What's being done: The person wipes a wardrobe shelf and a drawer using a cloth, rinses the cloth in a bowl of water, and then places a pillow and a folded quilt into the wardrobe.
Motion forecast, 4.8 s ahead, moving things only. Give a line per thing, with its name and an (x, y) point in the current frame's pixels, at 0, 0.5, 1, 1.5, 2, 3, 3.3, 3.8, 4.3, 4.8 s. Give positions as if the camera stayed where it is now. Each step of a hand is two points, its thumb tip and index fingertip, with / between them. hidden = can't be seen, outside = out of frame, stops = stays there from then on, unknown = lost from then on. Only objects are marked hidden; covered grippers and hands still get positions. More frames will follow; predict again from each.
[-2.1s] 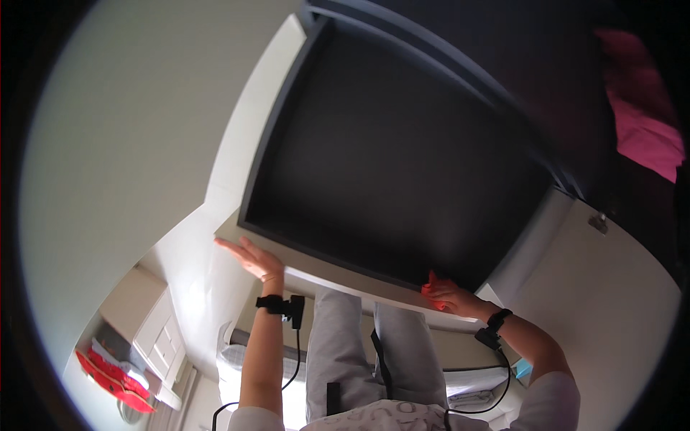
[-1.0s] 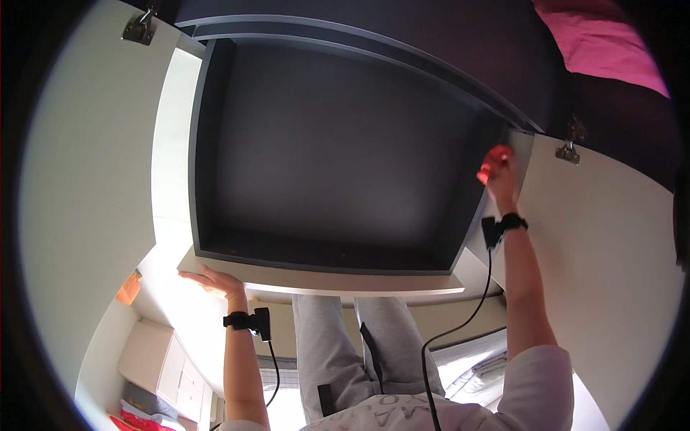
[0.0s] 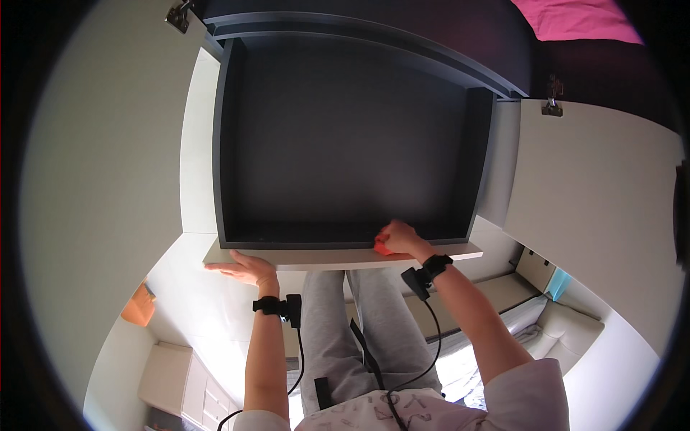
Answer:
red cloth: (384, 244) (472, 113) (475, 115) (449, 219) (412, 217) (423, 194) (283, 167) (256, 225) (410, 230) (455, 227)
left hand: (230, 247)/(207, 264) (227, 259)/(203, 273) (221, 263)/(203, 276) (225, 264)/(203, 280) (224, 264)/(202, 280) (230, 264)/(207, 281) (233, 269)/(210, 283) unknown
right hand: (386, 237)/(387, 236) (467, 127)/(461, 121) (472, 127)/(469, 115) (455, 226)/(451, 219) (409, 194)/(413, 193) (415, 189)/(424, 174) (281, 179)/(284, 157) (272, 229)/(255, 227) (418, 233)/(410, 232) (438, 220)/(440, 220)

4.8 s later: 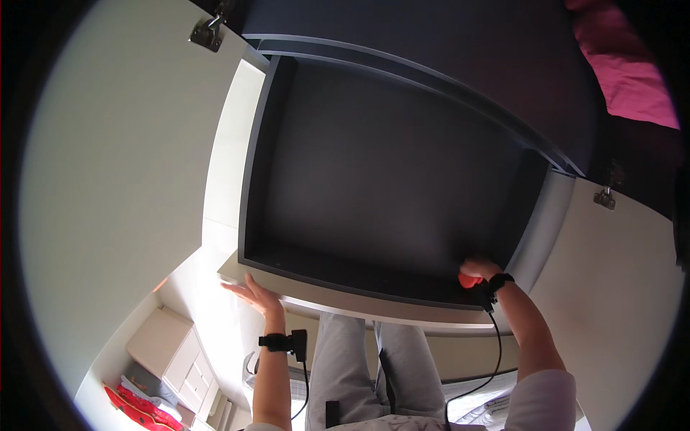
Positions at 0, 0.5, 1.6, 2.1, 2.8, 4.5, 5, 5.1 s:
red cloth: (469, 277) (432, 319) (471, 203) (481, 168) (421, 170) hidden hidden hidden
dark gray drawer with white front: (386, 185) (379, 191) (391, 119) (395, 109) (422, 101) stops
dark gray drawer with white front: hidden hidden hidden hidden (387, 122) (381, 145) (374, 165) (374, 166)
left hand: (239, 278)/(215, 287) (275, 283)/(285, 291) (311, 159)/(306, 154) (322, 180)/(317, 173) (337, 191)/(333, 185) (322, 201)/(315, 193) (292, 207)/(285, 197) (288, 209)/(281, 198)
right hand: (454, 267)/(456, 267) (421, 324)/(437, 320) (490, 171)/(475, 184) (491, 138)/(485, 145) (419, 152)/(426, 140) (404, 196)/(403, 187) (388, 239)/(390, 232) (386, 244)/(389, 240)

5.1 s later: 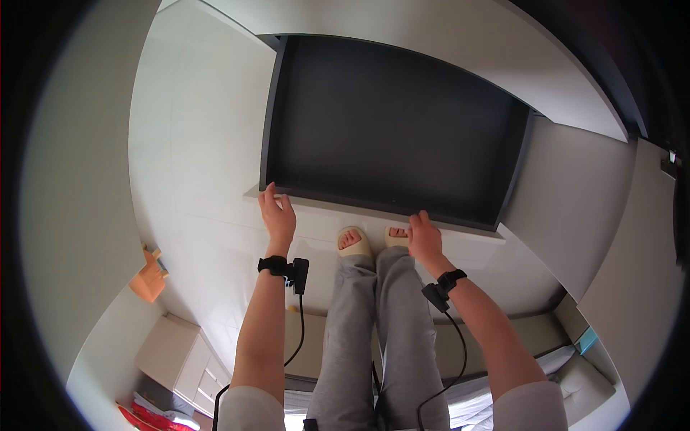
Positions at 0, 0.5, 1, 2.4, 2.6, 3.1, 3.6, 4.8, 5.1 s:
red cloth: hidden (428, 228) (398, 135) (397, 91) (393, 93) (389, 97) (393, 94) (341, 57) (352, 52)
dark gray drawer with white front: (390, 129) (372, 141) stops
left hand: (285, 192)/(275, 180) (267, 196)/(251, 185) (267, 209)/(268, 200) (259, 214)/(262, 208) (258, 214)/(262, 207) (257, 214)/(262, 208) (257, 213)/(263, 207) (267, 214)/(272, 208) (262, 217)/(269, 211)
right hand: (411, 227)/(415, 222) (407, 214)/(415, 213) (405, 121)/(405, 123) (408, 85)/(398, 66) (411, 86)/(405, 50) (407, 105)/(404, 87) (405, 92)/(415, 78) (320, 67)/(324, 43) (343, 63)/(344, 41)

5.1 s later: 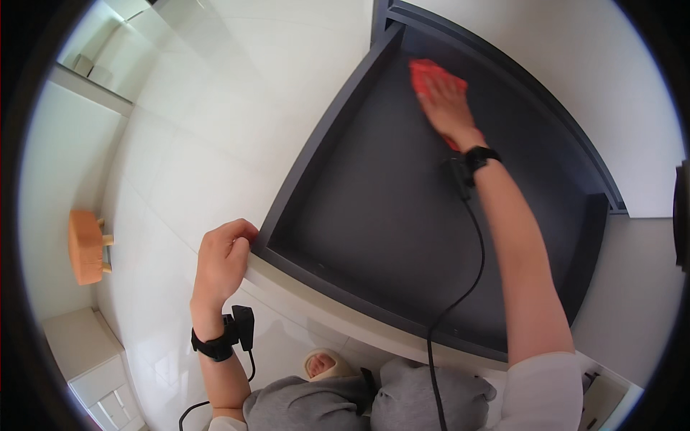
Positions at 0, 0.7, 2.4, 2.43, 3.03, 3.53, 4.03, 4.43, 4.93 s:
red cloth: (439, 91) (547, 177) (444, 152) (474, 150) (506, 151) (476, 122) (565, 227) (417, 162) (518, 229)
left hand: (239, 239)/(253, 237) (237, 234)/(250, 231) (246, 233)/(257, 230) (247, 233)/(258, 229) (239, 224)/(248, 224) (233, 221)/(243, 224) (234, 216)/(243, 219) (226, 218)/(236, 221) (233, 220)/(245, 221)
right hand: (426, 96)/(433, 76) (532, 165)/(543, 155) (429, 179)/(425, 154) (462, 169)/(463, 146) (501, 145)/(506, 127) (471, 123)/(475, 107) (558, 206)/(571, 203) (392, 174)/(406, 146) (501, 227)/(517, 208)

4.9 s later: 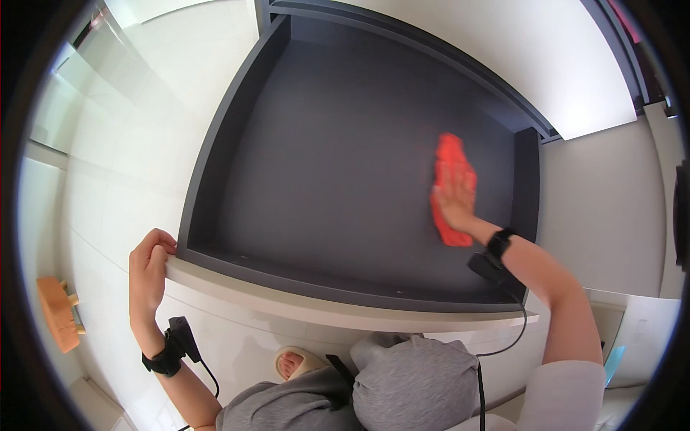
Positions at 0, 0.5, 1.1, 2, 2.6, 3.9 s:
red cloth: (454, 183) (479, 191) (321, 76) (525, 147) (517, 130) (251, 74)
left hand: (159, 247)/(171, 246) (161, 244)/(173, 247) (162, 255)/(176, 253) (158, 253)/(170, 252) (159, 255)/(171, 252) (167, 263)/(176, 244)
right hand: (435, 186)/(447, 164) (459, 171)/(476, 162) (312, 81)/(316, 64) (549, 141)/(545, 132) (521, 109)/(530, 102) (241, 90)/(235, 90)

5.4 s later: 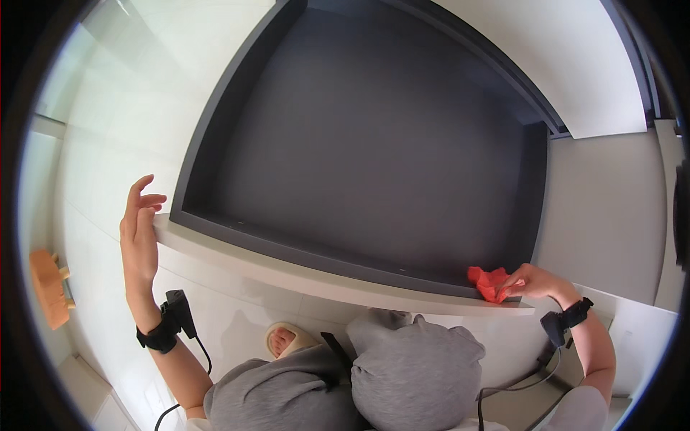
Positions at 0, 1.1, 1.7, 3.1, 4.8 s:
red cloth: (489, 283) (516, 124) (496, 245) (510, 273) (504, 128)
left hand: (145, 200)/(153, 173) (138, 201)/(146, 179) (141, 198)/(148, 177) (140, 196)/(148, 178) (135, 207)/(143, 189)
right hand: (506, 291)/(499, 288) (524, 144)/(524, 136) (505, 257)/(505, 254) (517, 283)/(521, 274) (504, 124)/(513, 123)

